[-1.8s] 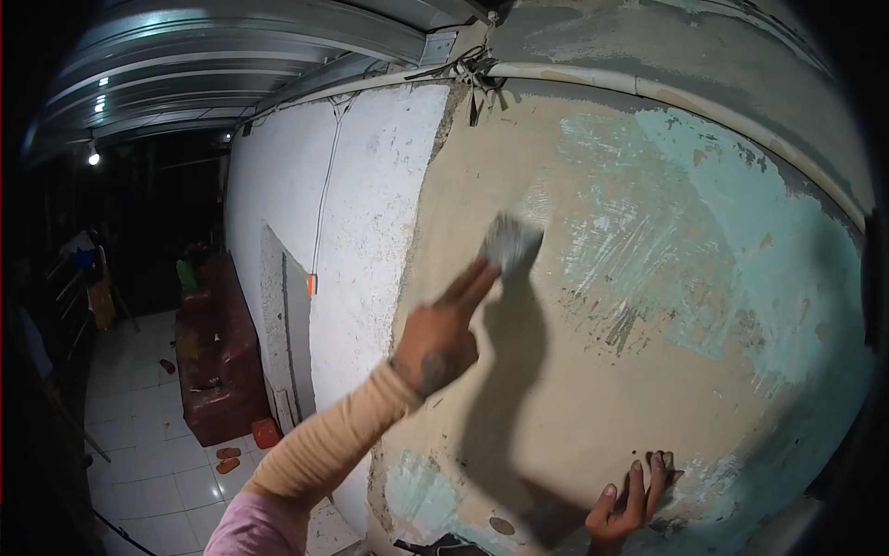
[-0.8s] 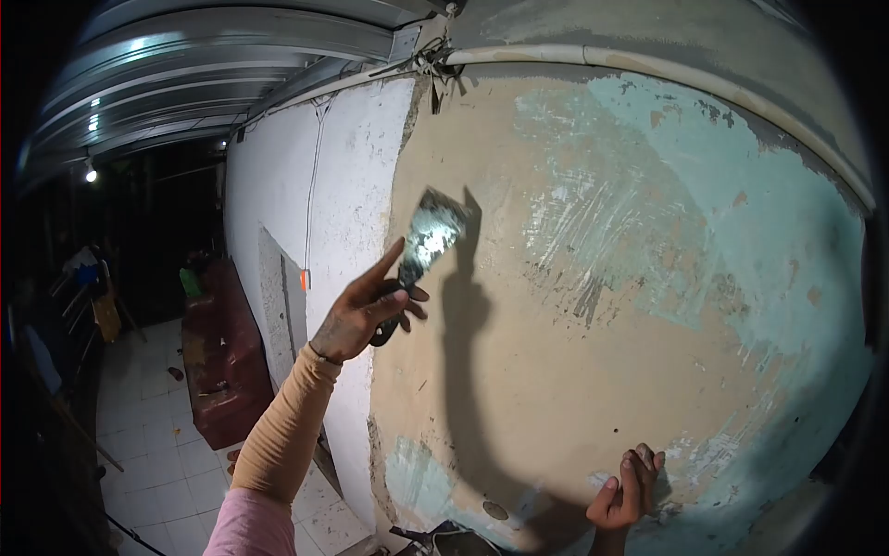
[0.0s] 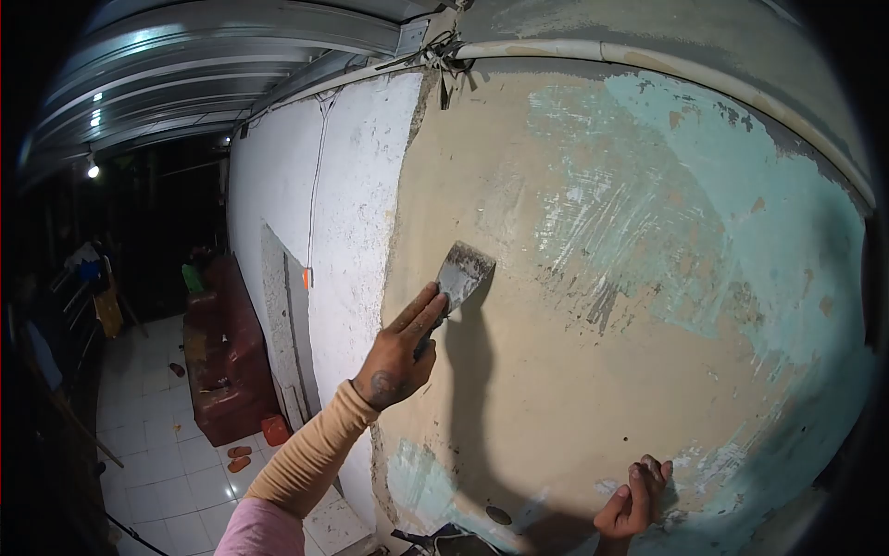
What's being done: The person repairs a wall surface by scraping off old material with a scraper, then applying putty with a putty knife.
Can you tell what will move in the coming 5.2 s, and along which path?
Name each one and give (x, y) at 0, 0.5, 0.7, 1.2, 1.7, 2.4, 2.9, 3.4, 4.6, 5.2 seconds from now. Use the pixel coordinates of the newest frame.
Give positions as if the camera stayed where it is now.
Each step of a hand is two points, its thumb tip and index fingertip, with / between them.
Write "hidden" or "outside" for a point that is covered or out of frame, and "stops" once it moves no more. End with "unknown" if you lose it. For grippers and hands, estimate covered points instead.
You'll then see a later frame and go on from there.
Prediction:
metal scraper with dark handle: (454, 286) (446, 551) (459, 543) (461, 547) (458, 544) (453, 545) (454, 546) (453, 539) (457, 545) (426, 443)
left hand: (428, 341)/(445, 290) (415, 555)/outside outside (442, 550)/(458, 551) (429, 551)/(452, 551) outside/(444, 550) outside/(441, 552) (428, 547)/(447, 551) (424, 552)/(443, 539) (389, 489)/(415, 449)
right hand: (627, 492)/(636, 469) (599, 497)/(606, 477) (493, 543)/(483, 534) outside/(459, 548) outside/(472, 541) (478, 542)/(473, 547) (479, 552)/(478, 555) (457, 545)/(462, 543) (479, 552)/outside (552, 518)/(554, 514)

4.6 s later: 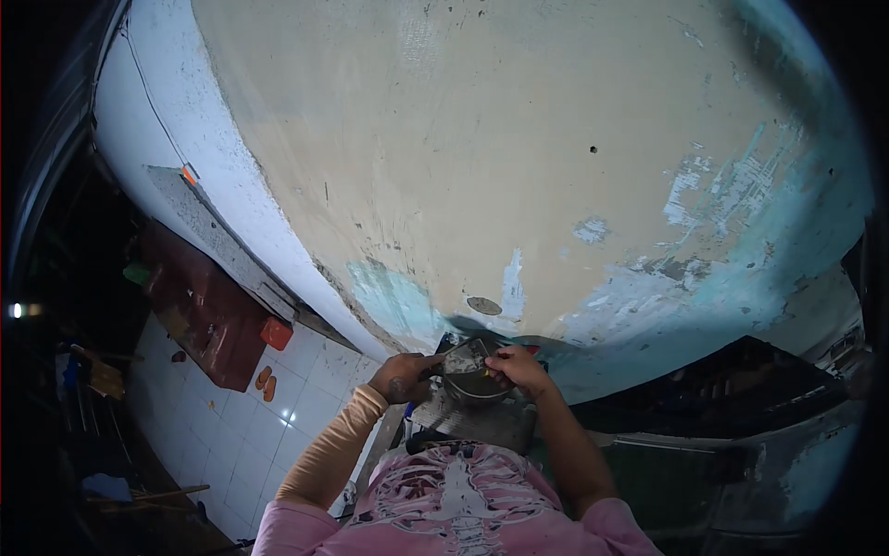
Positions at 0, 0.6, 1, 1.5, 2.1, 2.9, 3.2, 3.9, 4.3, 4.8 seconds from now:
metal scraper with dark handle: (458, 360) (342, 255) (217, 51) (230, 17) outside outside (246, 24) (244, 21) stops
left hand: (429, 384)/(440, 359) (334, 333)/(329, 269) (212, 167)/(214, 66) (213, 123)/(231, 26) (217, 95)/(230, 4) (237, 102)/(247, 13) (241, 137)/(226, 50) (247, 128)/(223, 44) (240, 122)/(218, 36) (246, 112)/(220, 33)
right hand: (485, 359)/(487, 366) (537, 296)/(538, 290) (593, 68)/outside (609, 42)/outside (618, 42)/outside outside outside outside outside outside

